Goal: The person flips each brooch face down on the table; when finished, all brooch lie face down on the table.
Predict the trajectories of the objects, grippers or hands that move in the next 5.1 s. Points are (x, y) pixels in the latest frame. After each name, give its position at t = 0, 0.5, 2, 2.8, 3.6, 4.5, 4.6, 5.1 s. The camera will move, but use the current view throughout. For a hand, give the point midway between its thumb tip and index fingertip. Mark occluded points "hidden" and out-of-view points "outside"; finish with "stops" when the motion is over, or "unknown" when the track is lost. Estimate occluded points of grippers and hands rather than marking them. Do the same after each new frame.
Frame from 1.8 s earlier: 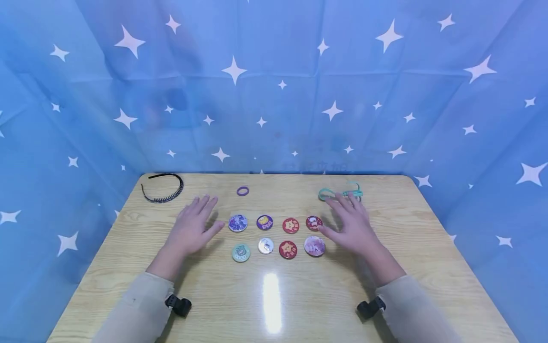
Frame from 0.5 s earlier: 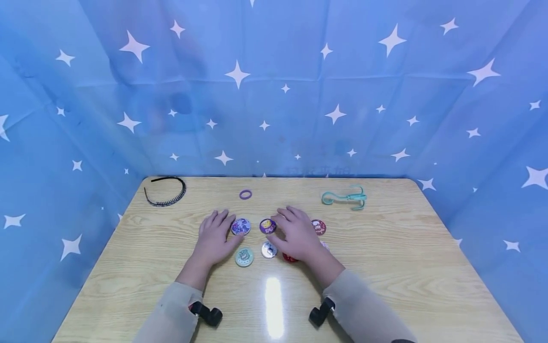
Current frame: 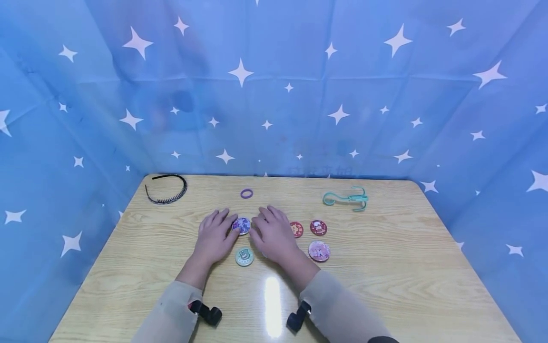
right hand: (258, 225) (255, 222) (254, 222) (255, 222) (255, 224) (248, 227) stops

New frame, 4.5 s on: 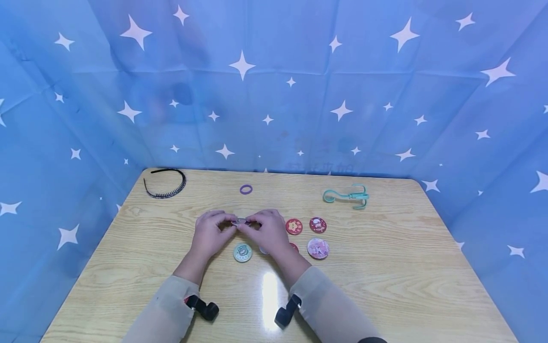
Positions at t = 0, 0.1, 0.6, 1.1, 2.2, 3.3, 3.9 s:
left hand: (243, 223) (244, 224) (246, 226) (246, 227) (246, 226) (248, 223) (261, 225)
right hand: (247, 224) (247, 224) (247, 227) (251, 226) (251, 225) (265, 225) (281, 223)

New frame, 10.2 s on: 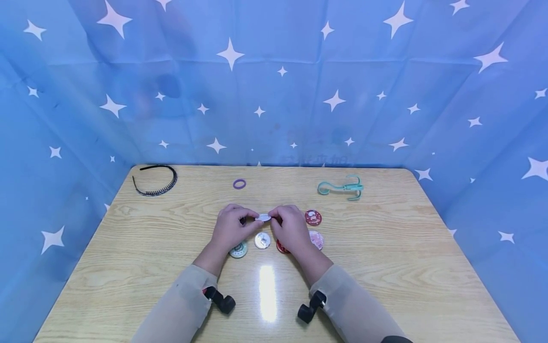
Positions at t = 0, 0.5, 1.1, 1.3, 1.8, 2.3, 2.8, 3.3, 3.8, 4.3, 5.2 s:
left hand: (267, 220) (266, 218) (265, 218) (265, 218) (267, 219) (268, 219) (273, 221) (292, 213) (293, 217) stops
right hand: (276, 217) (273, 221) (272, 222) (272, 222) (271, 222) (276, 221) (294, 219) (303, 217) stops

